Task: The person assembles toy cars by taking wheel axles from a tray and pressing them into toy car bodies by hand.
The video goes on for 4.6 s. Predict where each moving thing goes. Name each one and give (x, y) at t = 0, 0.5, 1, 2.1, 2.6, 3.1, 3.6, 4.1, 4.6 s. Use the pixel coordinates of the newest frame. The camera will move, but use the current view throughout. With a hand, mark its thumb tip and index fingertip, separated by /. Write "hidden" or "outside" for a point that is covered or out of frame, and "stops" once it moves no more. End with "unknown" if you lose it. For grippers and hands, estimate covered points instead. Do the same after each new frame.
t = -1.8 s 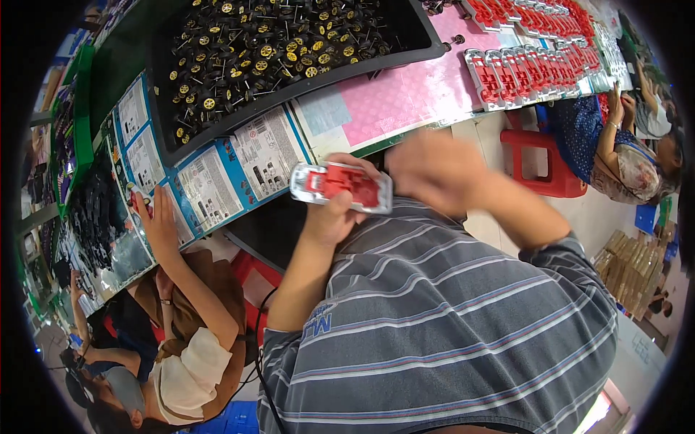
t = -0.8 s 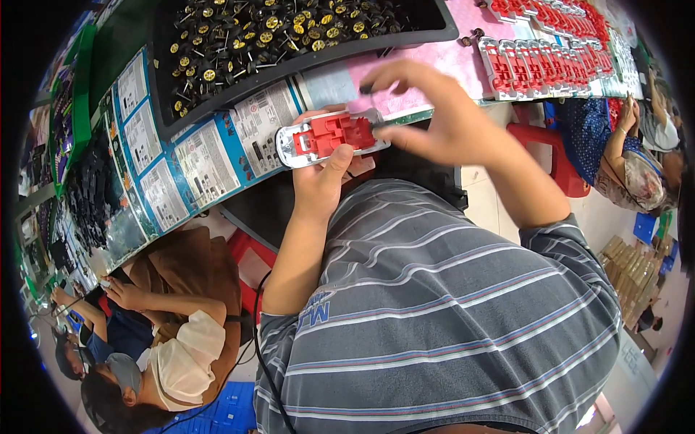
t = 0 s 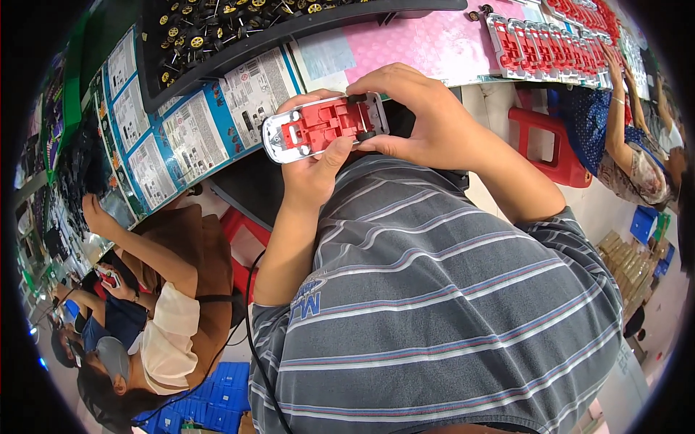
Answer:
white toy car body with red interior: (326, 125) (338, 121) (341, 128) (350, 121) (350, 122) (336, 115) (327, 133) (194, 127) (149, 162)
white toy car body with red interior: (502, 43) (502, 43) (502, 43) (502, 43) (502, 43) (502, 43) (502, 43) (414, 48) (413, 67)
axle with black and yellow wheels: (362, 117) (325, 120) (309, 130) (320, 118) (319, 120) (300, 118) (292, 139) (167, 135) hidden
axle with black and yellow wheels: hidden hidden hidden hidden hidden (429, 89) (360, 127) (210, 120) hidden
left hand: (349, 139)/(317, 98) (372, 138)/(346, 100) (364, 135)/(349, 110) (365, 124)/(357, 104) (363, 124)/(358, 106) (351, 119)/(342, 95) (348, 142)/(322, 105) (174, 138)/(178, 126) (133, 165)/(144, 175)
right hand: (373, 147)/(355, 91) (334, 151)/(317, 93) (405, 65)/(410, 56) (449, 26)/(435, 1) (457, 16)/(452, 6) (435, 122)/(422, 61) (365, 164)/(350, 99) (449, 70)/(423, 35) (452, 63)/(413, 40)

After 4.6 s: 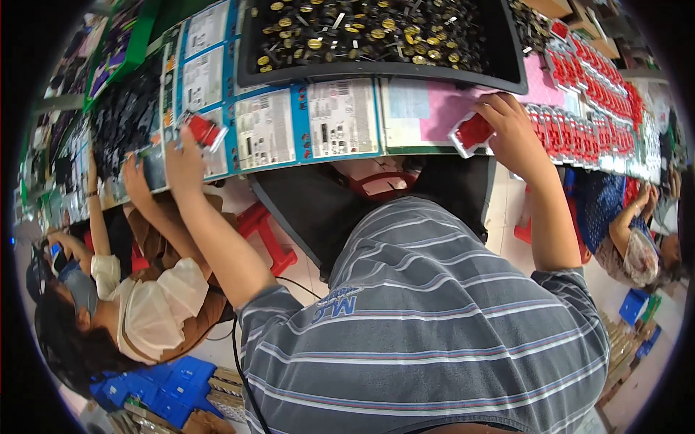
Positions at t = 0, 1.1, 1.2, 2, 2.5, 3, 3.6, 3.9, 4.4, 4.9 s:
white toy car body with red interior: (475, 131) (393, 150) (395, 149) (404, 132) (394, 144) (394, 146) (399, 145) (413, 142) (420, 153) (410, 151)
axle with black and yellow wheels: hidden hidden hidden (463, 132) (431, 154) (422, 154) (435, 139) (407, 135) (388, 136) (374, 136)
left hand: (188, 127)/(191, 141) (369, 141)/(404, 138) (370, 140)/(406, 137) (404, 149)/(400, 109) (404, 162)/(385, 114) (409, 168)/(384, 118) (414, 167)/(396, 122) (431, 181)/(426, 157) (418, 175)/(405, 132) (406, 169)/(392, 131)
right hand: (501, 134)/(477, 108) (497, 20)/(499, 15) (502, 21)/(503, 16) (453, 157)/(467, 122) (421, 181)/(436, 133) (414, 183)/(426, 129) (427, 166)/(444, 119) (402, 158)/(413, 112) (522, 79)/(525, 77) (533, 65)/(550, 57)

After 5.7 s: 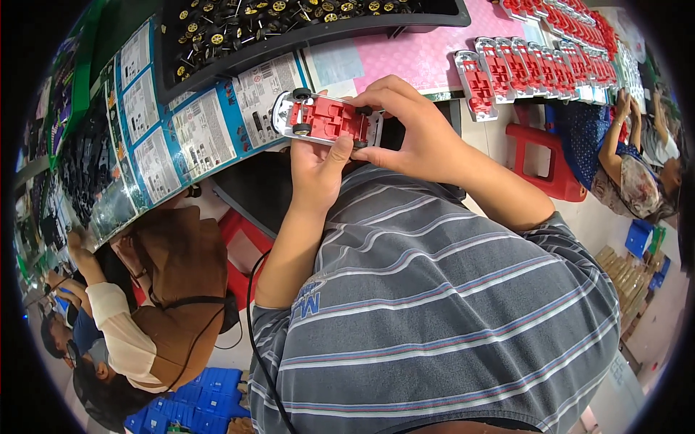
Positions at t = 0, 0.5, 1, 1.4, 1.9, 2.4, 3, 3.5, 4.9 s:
white toy car body with red interior: (328, 120) (341, 115) (316, 122) (171, 138) (149, 148) (149, 153) hidden hidden hidden
white toy car body with red interior: (476, 86) (476, 86) (476, 86) (476, 86) (467, 88) (319, 131) (318, 129) (330, 128) (337, 138)
axle with black and yellow wheels: (302, 112) (324, 112) (289, 108) (155, 129) hidden hidden hidden hidden hidden
axle with black and yellow wheels: (362, 127) (356, 129) (351, 132) (186, 144) hidden hidden hidden hidden hidden
axle with black and yellow wheels: hidden hidden hidden hidden hidden hidden (398, 16) (369, 118) (318, 136)
left hand: (345, 136)/(323, 96) (376, 149)/(362, 113) (327, 135)/(323, 103) (158, 142)/(164, 132) (170, 147)/(165, 151) (311, 120)/(334, 104) (332, 135)/(332, 106) (354, 135)/(342, 100) (374, 158)/(355, 114)
right hand: (368, 156)/(356, 105) (337, 134)/(324, 83) (374, 108)/(379, 68) (477, 121)/(490, 90) (477, 124)/(481, 104) (411, 4)/outside (409, 31)/(410, 18) (380, 149)/(378, 113) (335, 165)/(323, 125)

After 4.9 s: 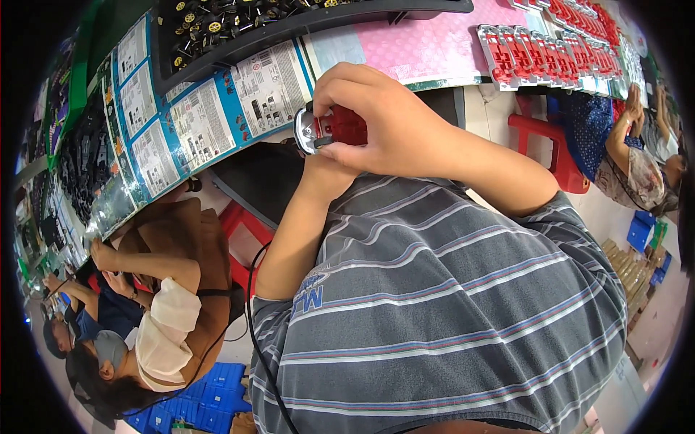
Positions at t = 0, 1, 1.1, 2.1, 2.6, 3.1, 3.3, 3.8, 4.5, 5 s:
white toy car body with red interior: (338, 127) (343, 112) (341, 114) (344, 113) (339, 119) (335, 129) (336, 125) (258, 114) (278, 112) (161, 132)
axle with black and yellow wheels: (318, 125) (303, 120) (302, 122) (313, 116) (311, 122) (316, 131) (308, 125) (226, 112) (243, 105) (140, 132)
axle with black and yellow wheels: hidden hidden hidden (379, 112) (375, 112) (378, 120) (379, 124) (287, 114) (306, 117) (174, 131)
left hand: (375, 146)/(356, 102) (360, 131)/(348, 94) (360, 131)/(348, 94) (371, 132)/(354, 92) (367, 140)/(355, 99) (370, 154)/(358, 114) (362, 149)/(356, 107) (252, 124)/(252, 95) (268, 122)/(267, 93) (153, 135)/(155, 136)
right hand: (336, 154)/(323, 113) outside outside (387, 137)/(371, 91) (377, 135)/(355, 80) (334, 153)/(310, 104) (350, 147)/(334, 103) (408, 110)/(405, 80) (317, 142)/(313, 90) (483, 83)/(496, 62)

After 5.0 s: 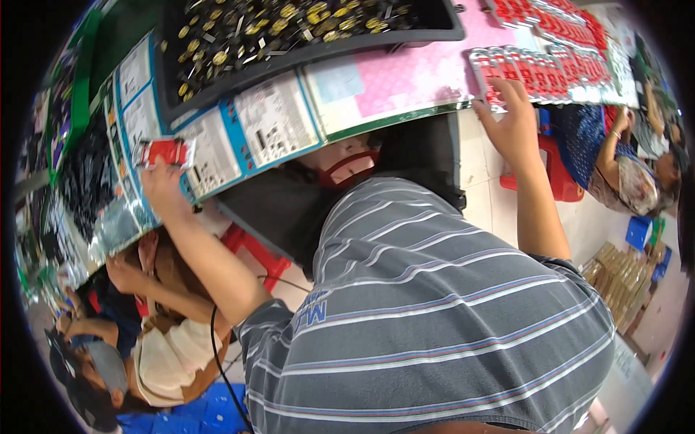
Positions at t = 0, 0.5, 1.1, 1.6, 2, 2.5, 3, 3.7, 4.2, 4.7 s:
white toy car body with red interior: (486, 77) (492, 84) (330, 143) (335, 146) (350, 129) (335, 146) (351, 141) (343, 137) (333, 147) (350, 143)
axle with black and yellow wheels: hidden hidden hidden (478, 32) (395, 130) (470, 37) hidden hidden hidden hidden
axle with black and yellow wheels: hidden hidden hidden hidden hidden hidden hidden (374, 140) (368, 144) (335, 141)
left hand: (158, 157)/(159, 157) (168, 159)/(155, 170) (334, 140)/(341, 119) (340, 144)/(348, 126) (351, 127)/(364, 113) (339, 145)/(347, 125) (355, 140)/(365, 124) (351, 142)/(352, 118) (342, 150)/(343, 123) (374, 159)/(371, 134)
right hand: (478, 107)/(491, 86) (494, 117)/(499, 104) (467, 64)/(471, 58) (467, 40)/(482, 27) (397, 156)/(398, 109) (464, 43)/(475, 28) (373, 20)/(373, 11) (384, 162)/(380, 137) (377, 168)/(366, 127) (342, 160)/(336, 120)

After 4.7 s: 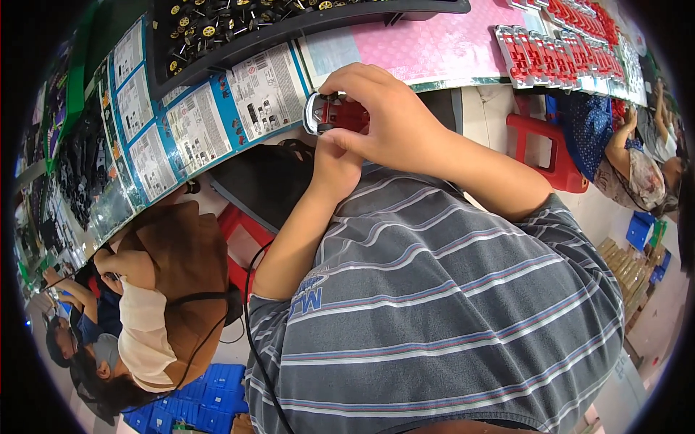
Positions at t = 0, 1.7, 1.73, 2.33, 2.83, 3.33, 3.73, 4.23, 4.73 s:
white toy car body with red interior: (342, 114) (332, 116) (329, 118) (294, 112) (150, 144) (138, 148) stops
white toy car body with red interior: (513, 55) (513, 55) (513, 55) (513, 55) (513, 55) (392, 74) (320, 115) (323, 108) (320, 115)
axle with black and yellow wheels: (326, 112) (299, 113) (297, 115) (260, 101) (135, 137) hidden hidden hidden hidden
axle with black and yellow wheels: hidden (364, 117) (362, 118) (319, 119) (159, 148) hidden hidden hidden hidden
axle with black and yellow wheels: hidden hidden hidden hidden hidden hidden hidden (381, 21) (361, 102)
left hand: (369, 132)/(366, 107) (340, 119)/(341, 95) (337, 121)/(339, 96) (285, 111)/(284, 90) (136, 139)/(145, 143) (289, 111)/(314, 91) (341, 116)/(335, 98) (350, 112)/(340, 90) (352, 121)/(335, 88)
right hand: (334, 132)/(327, 90) (368, 146)/(369, 106) (366, 147)/(368, 107) (407, 105)/(408, 68) (505, 88)/(512, 73) (438, 118)/(439, 108) outside (400, 36)/(395, 30) (373, 123)/(366, 112)

